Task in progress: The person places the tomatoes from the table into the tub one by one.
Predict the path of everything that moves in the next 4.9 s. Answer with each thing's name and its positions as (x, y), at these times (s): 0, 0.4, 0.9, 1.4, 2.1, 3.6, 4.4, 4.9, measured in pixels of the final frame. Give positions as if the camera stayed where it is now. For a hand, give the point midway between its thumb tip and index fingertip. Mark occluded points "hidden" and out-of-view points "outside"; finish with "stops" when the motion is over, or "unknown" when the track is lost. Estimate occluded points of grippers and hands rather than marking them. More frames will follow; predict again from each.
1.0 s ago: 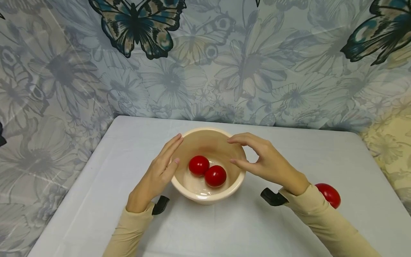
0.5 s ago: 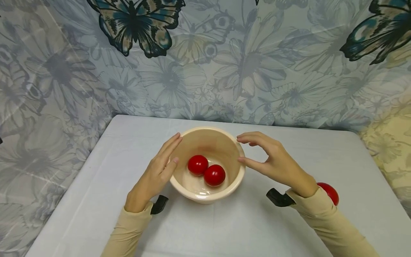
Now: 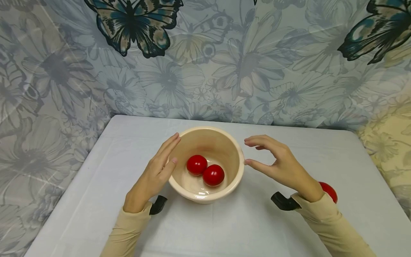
red tomato: (328, 191) (328, 191) (328, 191) (328, 191) (328, 191) (328, 191) (328, 191) (318, 195)
right hand: (252, 155) (259, 157) (267, 159) (275, 161) (287, 164) (309, 182) (314, 190) (315, 195)

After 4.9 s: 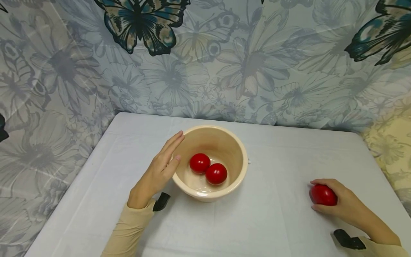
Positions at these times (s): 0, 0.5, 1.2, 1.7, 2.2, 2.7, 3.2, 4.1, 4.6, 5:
red tomato: (323, 195) (324, 193) (320, 186) (312, 181) (303, 176) (295, 172) (288, 168) (282, 156) (275, 151) (269, 146)
right hand: (319, 196) (318, 194) (315, 185) (305, 182) (296, 178) (288, 174) (282, 171) (276, 156) (270, 152) (262, 148)

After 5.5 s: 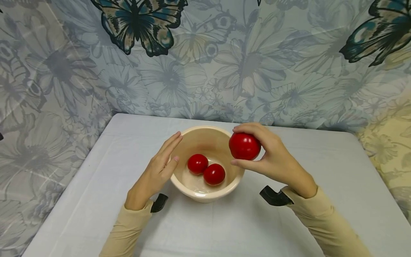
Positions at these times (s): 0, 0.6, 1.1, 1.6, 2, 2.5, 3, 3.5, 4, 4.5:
red tomato: (245, 146) (230, 149) (218, 155) (211, 165) (205, 168) (202, 169) (201, 171) (197, 184) stops
right hand: (239, 148) (225, 151) (214, 159) (207, 168) (202, 173) (201, 175) (201, 176) (201, 178) (200, 172) (201, 165)

